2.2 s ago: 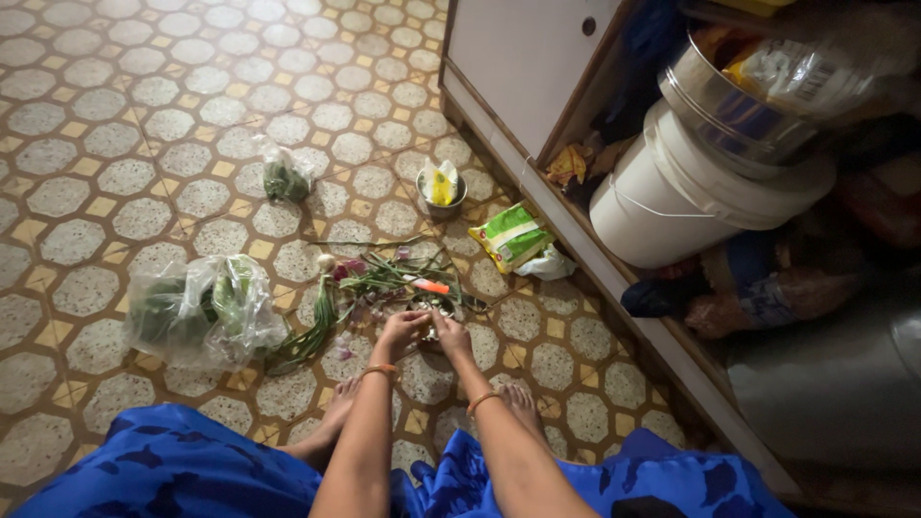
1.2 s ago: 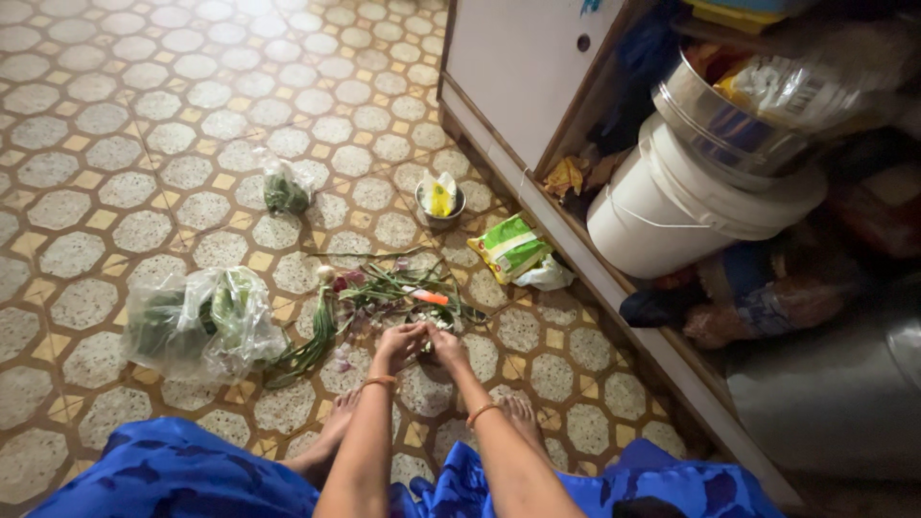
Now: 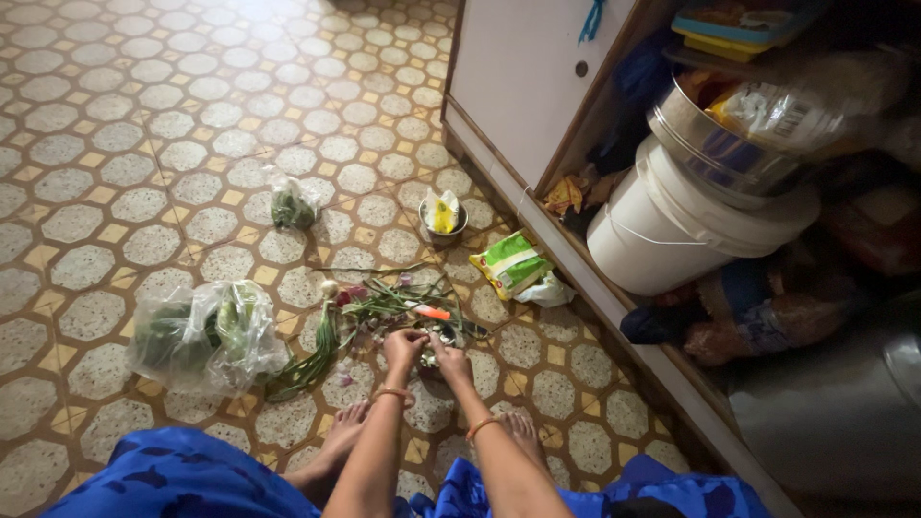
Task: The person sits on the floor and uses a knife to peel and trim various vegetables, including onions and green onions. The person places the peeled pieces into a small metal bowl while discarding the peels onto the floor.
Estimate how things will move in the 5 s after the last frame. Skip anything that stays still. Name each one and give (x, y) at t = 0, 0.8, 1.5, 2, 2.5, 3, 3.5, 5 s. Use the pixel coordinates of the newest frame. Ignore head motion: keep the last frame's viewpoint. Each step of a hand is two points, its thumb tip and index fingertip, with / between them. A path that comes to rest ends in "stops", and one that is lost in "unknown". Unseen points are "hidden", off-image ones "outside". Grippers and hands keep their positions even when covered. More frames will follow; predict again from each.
dark-bladed knife: (436, 334) (433, 334) (431, 334) (438, 330) (456, 328) (449, 331) (430, 256) (341, 274)
green onion with white bulb: (325, 334) (325, 334) (325, 334) (325, 334) (325, 334) (319, 323) (302, 237) (276, 313)
left hand: (430, 335)/(427, 332) (435, 332)/(438, 332) (422, 332)/(423, 328) (426, 329)/(420, 325) (347, 289)/(352, 287) (320, 306)/(313, 307) (337, 225)/(325, 233) (324, 306)/(320, 294)
right hand: (433, 335)/(432, 352) (432, 334)/(432, 342) (428, 332)/(443, 342) (439, 336)/(448, 337) (449, 340)/(464, 335) (442, 336)/(453, 336) (427, 257)/(432, 264) (333, 298)/(343, 293)

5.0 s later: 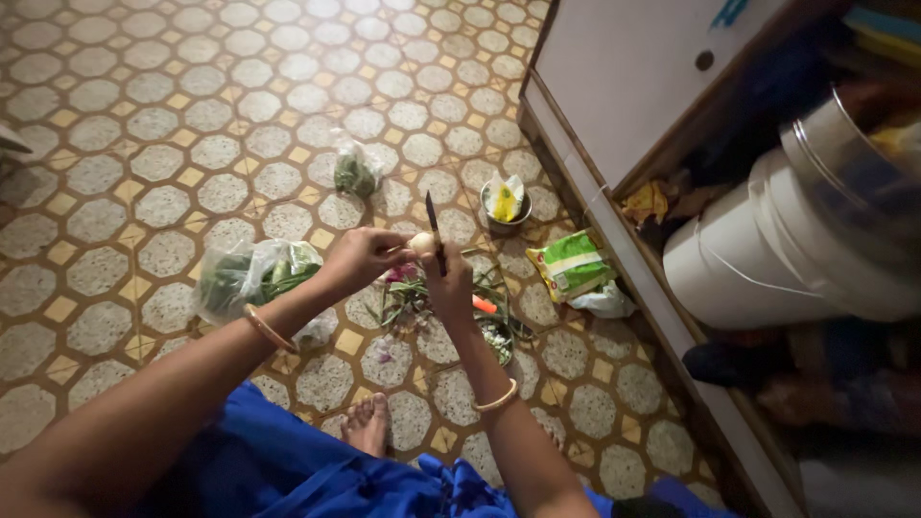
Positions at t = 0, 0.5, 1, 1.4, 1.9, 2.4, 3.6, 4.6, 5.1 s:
dark-bladed knife: (435, 229) (435, 229) (436, 228) (428, 228) (372, 271) (390, 269) (430, 234) (432, 215) (448, 217)
green onion with white bulb: (363, 256) (362, 260) (366, 257) (373, 258) (364, 256) (318, 241) (388, 294) (389, 276) (384, 275)
left hand: (413, 258)/(409, 245) (415, 258)/(416, 251) (414, 254)/(419, 240) (417, 253)/(422, 245) (389, 214)/(401, 217) (353, 192)/(357, 191) (409, 262)/(400, 258) (406, 239)/(406, 251) (401, 235)/(413, 244)
right hand: (425, 251)/(431, 248) (427, 251)/(430, 248) (430, 249)/(432, 248) (434, 244)/(432, 255) (379, 275)/(389, 291) (389, 303)/(408, 273) (418, 254)/(415, 259) (415, 236)/(413, 239) (434, 226)/(430, 233)

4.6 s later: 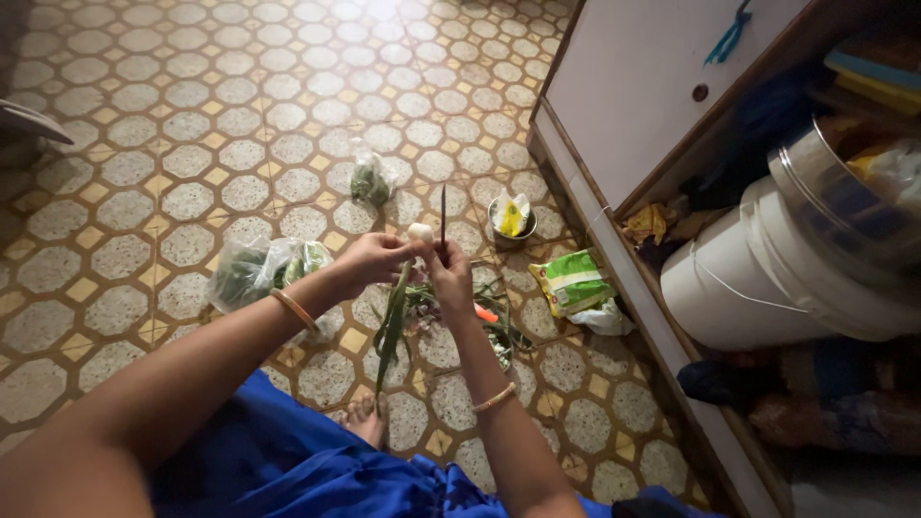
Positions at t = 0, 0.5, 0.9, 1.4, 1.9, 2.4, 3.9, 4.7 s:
dark-bladed knife: (443, 224) (458, 226) (470, 228) (485, 230) (490, 230) (477, 228) (434, 266) (415, 240)
green onion with white bulb: (401, 282) (397, 280) (384, 271) (374, 271) (375, 268) (368, 271) (364, 259) (390, 267)
left hand: (419, 247)/(418, 259) (414, 243)/(425, 252) (407, 237)/(419, 252) (397, 226)/(408, 233) (396, 221)/(410, 228) (399, 226)/(406, 228) (371, 201)/(386, 215) (385, 213)/(397, 221)
right hand: (426, 244)/(425, 248) (445, 235)/(441, 241) (461, 238)/(452, 235) (462, 239)/(454, 238) (469, 238)/(463, 238) (451, 238)/(450, 244) (434, 293)/(445, 290) (401, 269)/(398, 265)

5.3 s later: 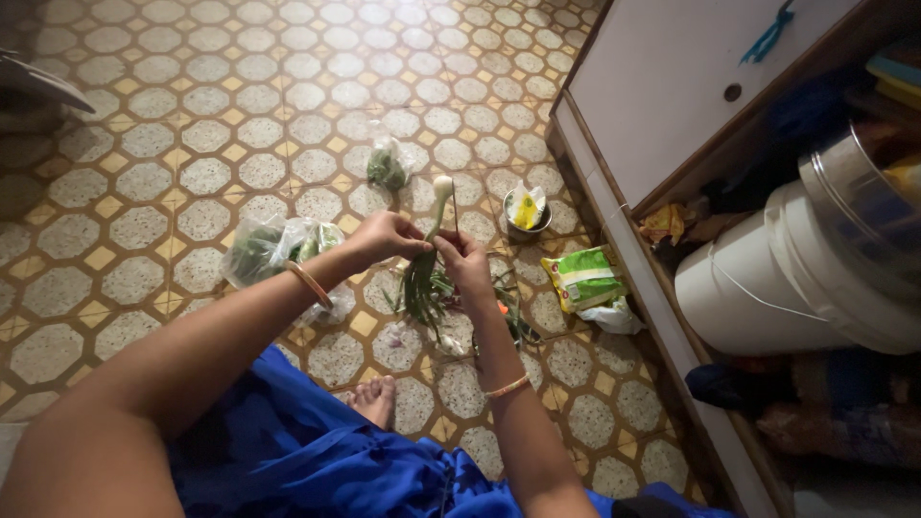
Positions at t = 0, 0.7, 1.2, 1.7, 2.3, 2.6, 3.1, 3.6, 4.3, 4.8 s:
dark-bladed knife: (456, 217) (442, 220) (431, 230) (420, 239) (428, 229) (430, 224) (451, 218) (443, 212) (433, 235) (430, 243)
green onion with white bulb: (427, 245) (425, 244) (384, 180) (388, 171) (410, 189) (408, 186) (425, 213) (399, 186) (399, 180) (400, 177)
left hand: (425, 248)/(423, 245) (427, 241)/(421, 243) (379, 165)/(376, 160) (387, 163)/(380, 158) (414, 189)/(407, 186) (412, 182)/(405, 182) (431, 217)/(426, 214) (402, 185)/(401, 183) (400, 174)/(400, 171) (401, 176)/(403, 171)
right hand: (438, 238)/(434, 234) (433, 245)/(429, 237) (430, 239)/(415, 247) (422, 245)/(411, 254) (436, 243)/(421, 248) (438, 241)/(423, 247) (457, 230)/(442, 246) (452, 224)/(446, 249) (439, 243)/(426, 264) (433, 241)/(421, 265)

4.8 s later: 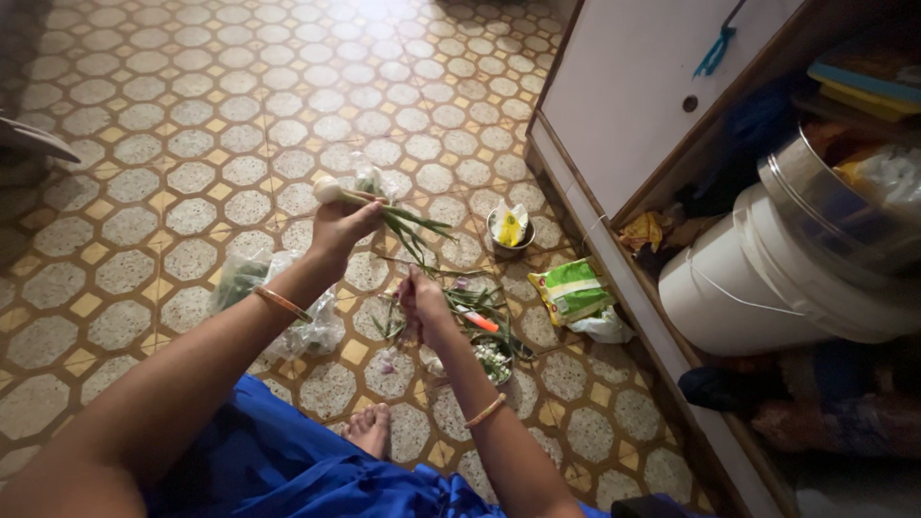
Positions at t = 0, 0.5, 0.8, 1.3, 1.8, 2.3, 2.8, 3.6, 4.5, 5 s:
dark-bladed knife: (413, 268) (415, 263) (432, 243) (431, 240) (430, 243) (411, 258) (458, 226) (468, 228) (454, 234) (458, 234)
green onion with white bulb: (377, 207) (384, 223) (391, 233) (386, 233) (325, 196) (351, 208) (383, 241) (443, 272) (448, 269) (450, 270)
left hand: (378, 206)/(380, 201) (384, 218)/(384, 217) (388, 225)/(388, 225) (388, 227)/(385, 227) (329, 189)/(331, 193) (359, 206)/(362, 203) (403, 232)/(402, 243) (432, 256)/(440, 255) (432, 228)/(431, 224) (420, 215)/(404, 241)
right hand: (415, 266)/(405, 291) (414, 262)/(395, 287) (441, 248)/(426, 267) (440, 249)/(432, 278) (439, 248)/(437, 281) (417, 268)/(416, 289) (433, 244)/(436, 251) (454, 246)/(444, 245) (440, 259)/(434, 261) (438, 259)/(436, 258)

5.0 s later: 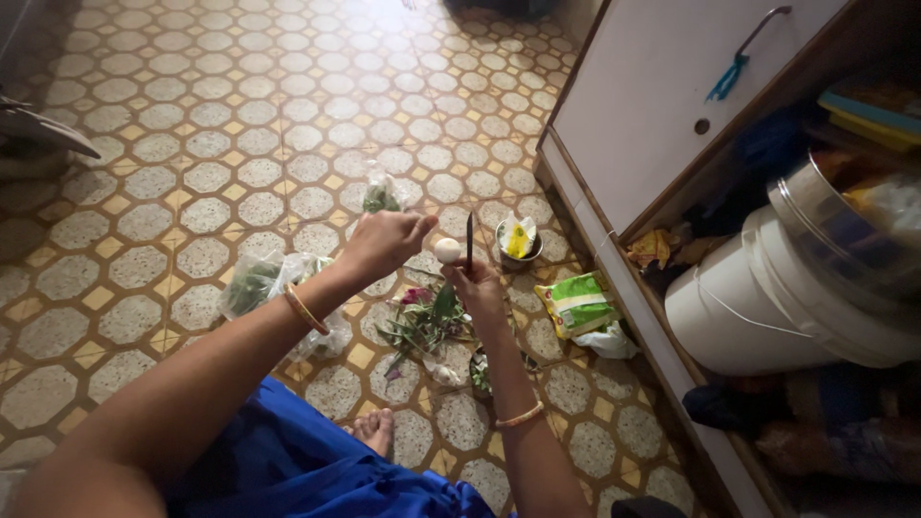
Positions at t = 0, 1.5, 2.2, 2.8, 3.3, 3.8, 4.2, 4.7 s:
dark-bladed knife: (469, 243) (563, 329) (538, 219) (546, 252) (540, 247) (535, 248) (509, 261) (547, 251)
green onion with white bulb: (459, 278) (409, 304) (484, 270) (512, 278) stops
left hand: (432, 222)/(415, 247) (434, 306)/(421, 310) (491, 269)/(493, 267) (516, 278)/(520, 273) (512, 279)/(513, 277) (514, 283)/(514, 283) (518, 283)/(517, 296) (510, 276)/(513, 276)
right hand: (449, 267)/(445, 265) (556, 336)/(558, 337) (547, 244)/(547, 246) (532, 277)/(554, 273) (522, 277)/(549, 268) (523, 277)/(547, 278) (528, 272)/(538, 287) (527, 275)/(548, 281)

